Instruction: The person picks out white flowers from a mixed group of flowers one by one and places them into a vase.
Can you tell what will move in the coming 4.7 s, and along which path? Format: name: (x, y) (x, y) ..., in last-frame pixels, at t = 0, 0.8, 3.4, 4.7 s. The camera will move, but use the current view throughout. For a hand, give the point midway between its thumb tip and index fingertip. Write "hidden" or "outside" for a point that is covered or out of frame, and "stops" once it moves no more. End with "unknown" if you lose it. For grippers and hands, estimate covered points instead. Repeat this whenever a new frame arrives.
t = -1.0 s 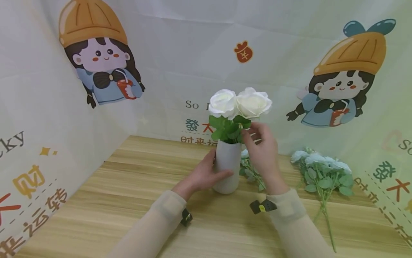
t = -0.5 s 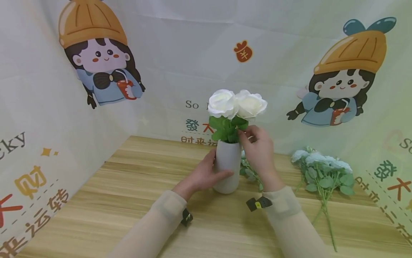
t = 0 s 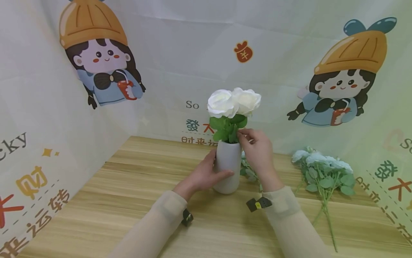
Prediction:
pale blue flower sprig: (314, 174) (314, 174) (310, 167) (277, 177)
right hand: (232, 133) (234, 132) (302, 172) (292, 176)

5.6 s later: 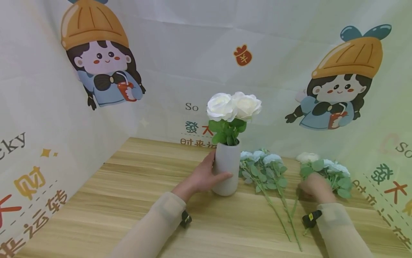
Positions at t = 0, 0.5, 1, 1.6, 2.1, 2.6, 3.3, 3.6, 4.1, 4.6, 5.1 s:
large white rose: (306, 168) (308, 160) (310, 151) (305, 132) (304, 120) (299, 112) (294, 92) (294, 83) (318, 78) (333, 89) (296, 89)

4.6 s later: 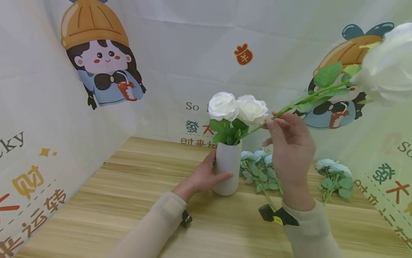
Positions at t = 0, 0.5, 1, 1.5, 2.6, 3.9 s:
large white rose: (335, 87) (297, 88) (256, 108) (264, 109) (258, 117) (248, 120)
right hand: (262, 120) (248, 125) (234, 135) (235, 136) stops

